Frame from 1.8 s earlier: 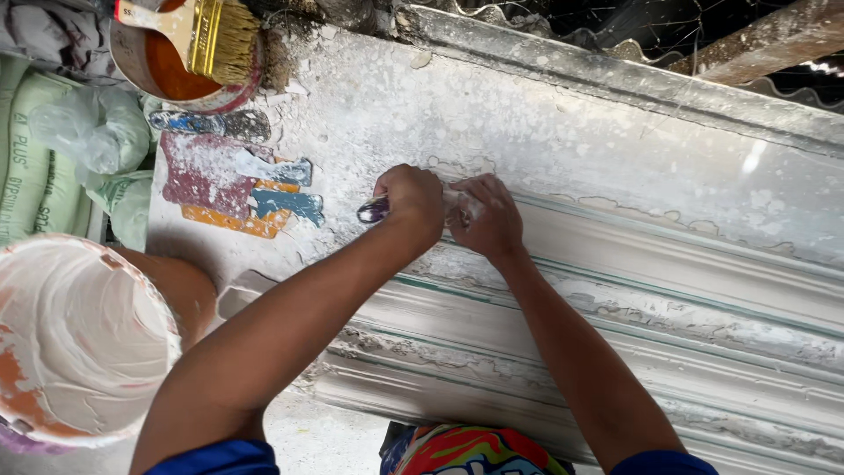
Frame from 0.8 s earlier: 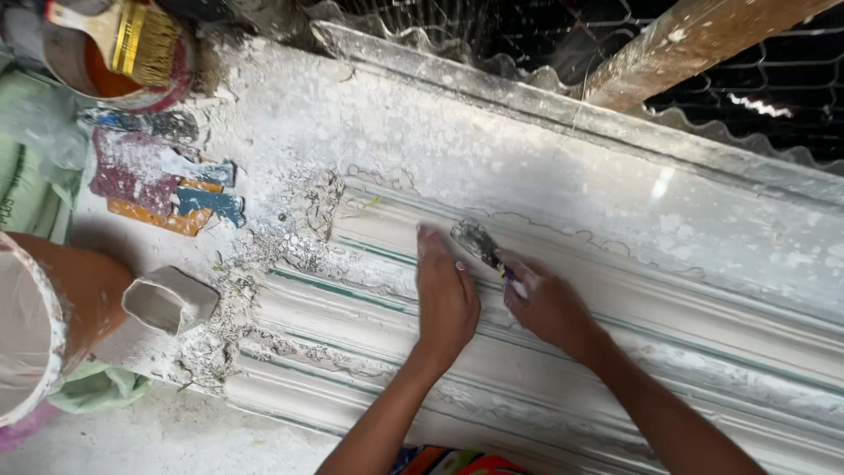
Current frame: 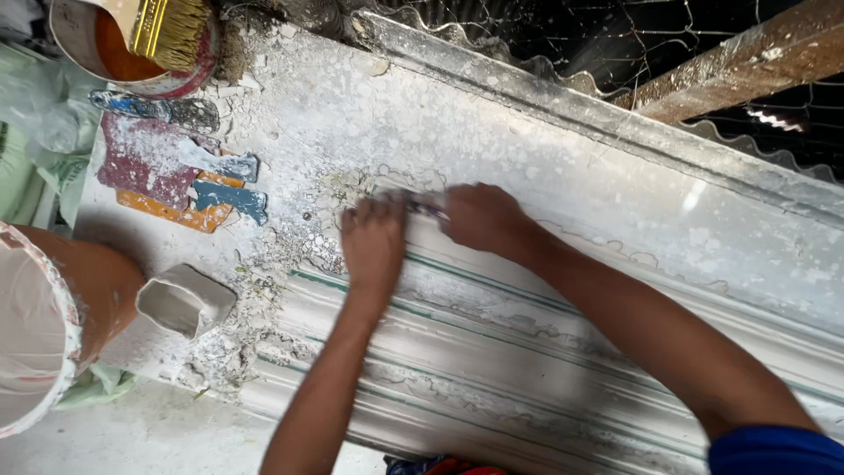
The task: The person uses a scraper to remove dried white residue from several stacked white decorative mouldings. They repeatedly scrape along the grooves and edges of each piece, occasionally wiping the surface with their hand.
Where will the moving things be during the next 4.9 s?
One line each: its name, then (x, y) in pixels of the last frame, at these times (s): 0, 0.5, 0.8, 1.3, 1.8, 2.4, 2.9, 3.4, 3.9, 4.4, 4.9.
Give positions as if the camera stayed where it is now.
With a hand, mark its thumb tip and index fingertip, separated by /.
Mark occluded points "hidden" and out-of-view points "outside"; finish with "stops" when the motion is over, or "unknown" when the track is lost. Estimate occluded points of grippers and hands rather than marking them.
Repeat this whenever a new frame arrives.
metal scraper with purple handle: (425, 205) (526, 239) (475, 235) (645, 292) outside outside outside outside outside outside outside
left hand: (394, 218)/(400, 209) (514, 270)/(521, 243) (465, 248)/(483, 238) (662, 313)/(652, 301) outside outside outside outside outside outside outside
right hand: (435, 227)/(448, 219) (535, 358)/(547, 308) (722, 395)/(762, 390) (759, 415)/(785, 401) (831, 457)/outside outside outside outside outside outside outside

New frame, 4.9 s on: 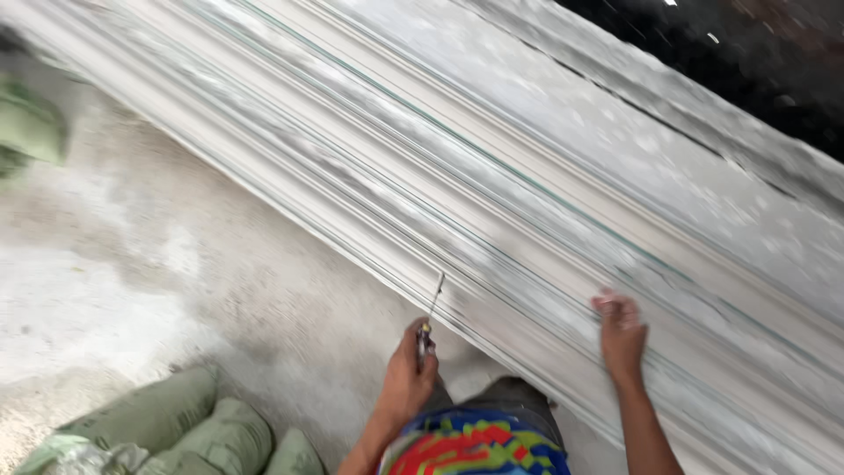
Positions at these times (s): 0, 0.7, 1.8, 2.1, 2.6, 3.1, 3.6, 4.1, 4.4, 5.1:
metal scraper with purple handle: (429, 322) (605, 333) (326, 81) (315, 69) (312, 77) (297, 122) (288, 42) (434, 151) (528, 210) (778, 374)
left hand: (431, 360)/(429, 326) (606, 397)/(597, 341) (349, 87)/(327, 81) (334, 82)/(319, 74) (299, 112)/(304, 97) (261, 131)/(276, 128) (262, 40)/(278, 52) (411, 162)/(422, 169) (503, 216)/(510, 224) (758, 380)/(746, 380)
right hand: (611, 306)/(607, 307) (603, 330)/(583, 345) (307, 76)/(333, 100) (305, 71)/(329, 92) (305, 81)/(318, 101) (425, 246)/(470, 247) (423, 242)/(470, 242) (432, 259)/(466, 251) (506, 348)/(534, 340) outside

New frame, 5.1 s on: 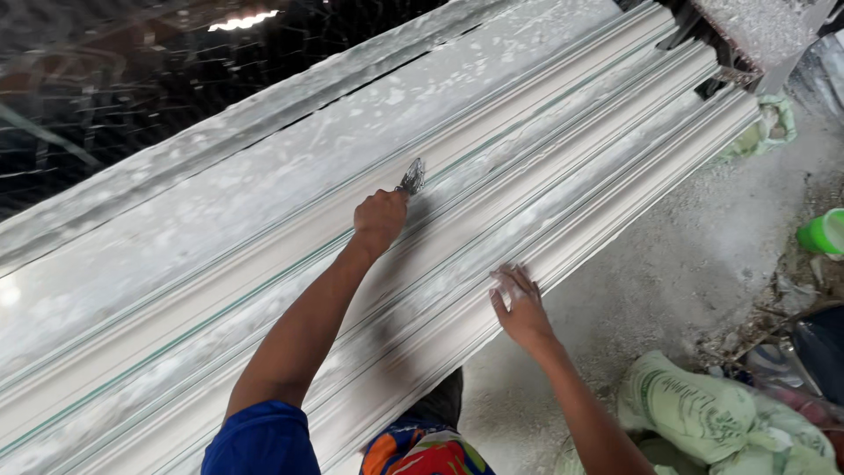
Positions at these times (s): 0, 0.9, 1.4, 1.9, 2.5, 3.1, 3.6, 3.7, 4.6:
metal scraper with purple handle: (402, 191) (579, 82) (547, 99) (584, 82) (623, 56) (666, 32) (683, 17) (697, 10) (661, 221)
left hand: (400, 211)/(403, 213) (583, 101)/(582, 110) (553, 114)/(550, 117) (592, 99)/(588, 97) (630, 76)/(628, 72) (677, 47)/(674, 54) (685, 37)/(682, 44) (692, 32)/(691, 33) (677, 247)/(660, 230)
right hand: (494, 300)/(492, 283) (635, 104)/(647, 80) (664, 58)/(670, 38) (669, 59)/(674, 38) (679, 51)/(680, 34) (667, 60)/(672, 54) (677, 58)/(673, 54) (677, 56)/(675, 55) (691, 131)/(681, 122)

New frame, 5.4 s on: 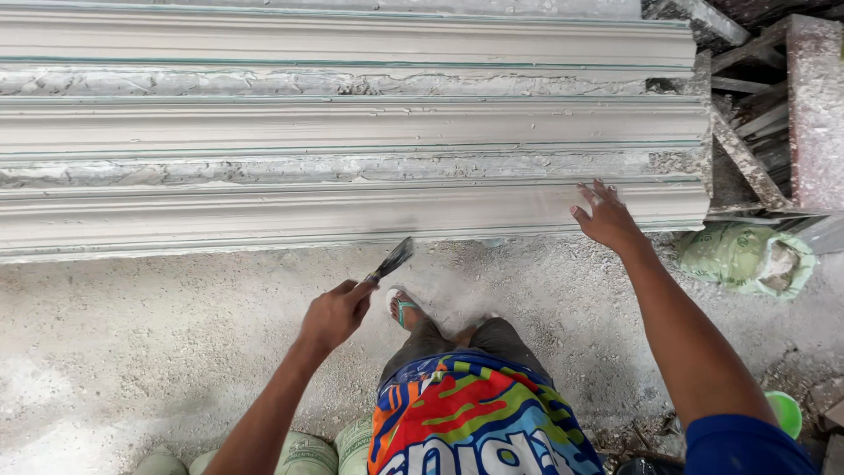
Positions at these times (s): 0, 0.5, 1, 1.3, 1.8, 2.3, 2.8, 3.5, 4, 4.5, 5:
metal scraper with purple handle: (377, 274) (366, 273) (418, 257) (548, 253) (550, 259) (584, 250) (656, 246) (528, 289) (494, 295) (666, 146) (663, 141)
left hand: (368, 305)/(376, 295) (352, 305)/(364, 295) (406, 297)/(419, 280) (534, 286)/(549, 275) (544, 287)/(554, 278) (577, 275)/(583, 268) (652, 277)/(663, 267) (546, 318)/(529, 303) (516, 305)/(487, 303) (649, 174)/(668, 150) (650, 174)/(662, 151)
right hand: (571, 213)/(575, 189) (575, 212)/(579, 194) (578, 206)/(580, 194) (581, 201)/(583, 193) (578, 188)/(584, 189) (692, 194)/(682, 181) (704, 189)/(686, 185) (707, 218)/(685, 226) (716, 211)/(691, 212) (717, 212)/(694, 211) (704, 208)/(686, 209)

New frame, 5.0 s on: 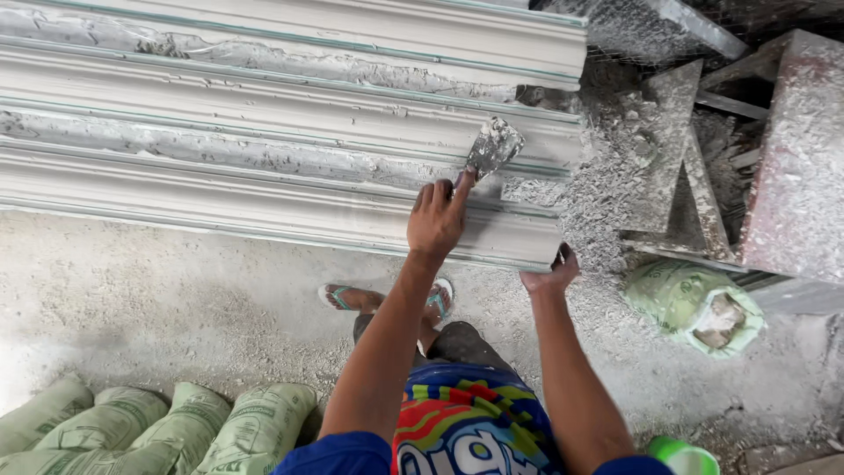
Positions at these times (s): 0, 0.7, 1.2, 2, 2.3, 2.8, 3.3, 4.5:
metal scraper with purple handle: (477, 164) (255, 284) (152, 253) (38, 247) outside outside outside outside
left hand: (461, 200)/(474, 176) (292, 303)/(259, 297) (180, 269)/(170, 259) (69, 263)/(66, 251) outside outside outside outside
right hand: (566, 247)/(554, 244) (397, 231)/(388, 201) (258, 233)/(232, 205) (256, 232)/(226, 207) (265, 228)/(244, 201) outside outside outside

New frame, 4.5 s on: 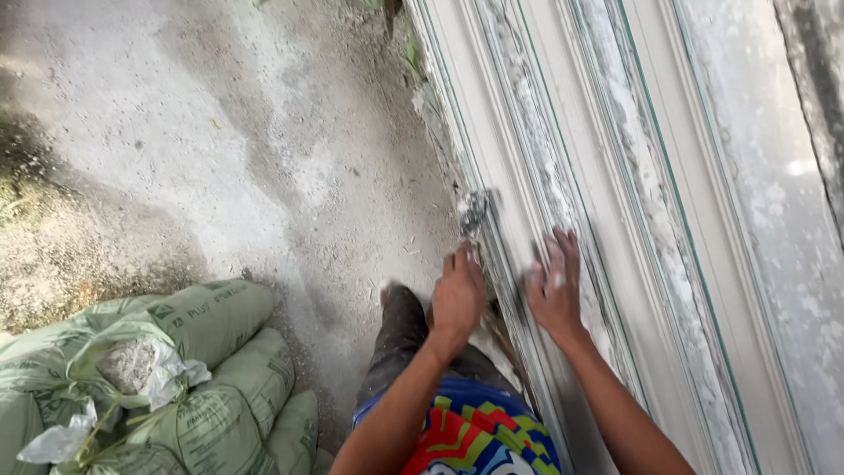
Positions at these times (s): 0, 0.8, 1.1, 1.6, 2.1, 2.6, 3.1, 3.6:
metal scraper with purple handle: (468, 235) outside outside outside (529, 87) (534, 70) (517, 23) outside
left hand: (476, 270)/(470, 252) (386, 1)/outside (389, 5)/outside (455, 2)/(460, 8) (520, 71)/(500, 84) (508, 65)/(493, 75) (487, 28)/(476, 33) outside
right hand: (541, 269)/(545, 242) (459, 88)/(469, 56) (455, 89)/(466, 55) (447, 31)/(456, 25) (526, 116)/(531, 104) (534, 79)/(533, 77) (510, 21)/(517, 28) outside

